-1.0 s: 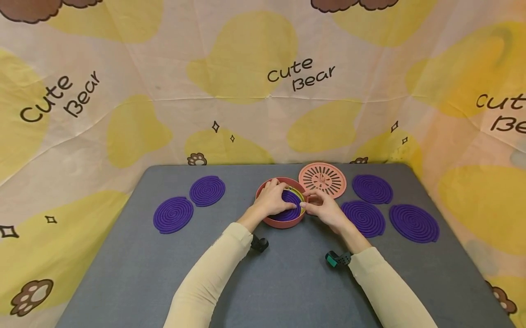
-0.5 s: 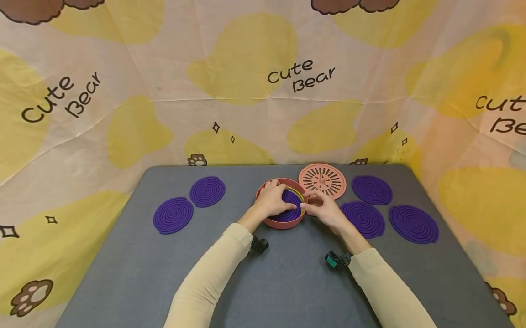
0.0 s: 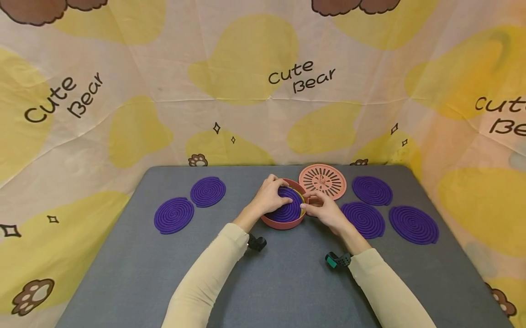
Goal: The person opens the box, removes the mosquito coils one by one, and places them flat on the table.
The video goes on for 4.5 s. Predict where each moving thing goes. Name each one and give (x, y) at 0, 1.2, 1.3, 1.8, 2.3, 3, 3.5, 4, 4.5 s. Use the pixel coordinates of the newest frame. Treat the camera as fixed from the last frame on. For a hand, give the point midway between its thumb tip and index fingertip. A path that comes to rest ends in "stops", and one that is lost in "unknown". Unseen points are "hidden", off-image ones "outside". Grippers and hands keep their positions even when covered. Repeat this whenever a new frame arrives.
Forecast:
purple spiral mosquito coil: (284, 205) (278, 197) (276, 195) (260, 193) (238, 195) (217, 206) (219, 219) stops
left hand: (288, 194) (278, 180) (276, 179) (258, 176) (234, 177) (209, 191) (210, 204) (210, 208) (209, 210)

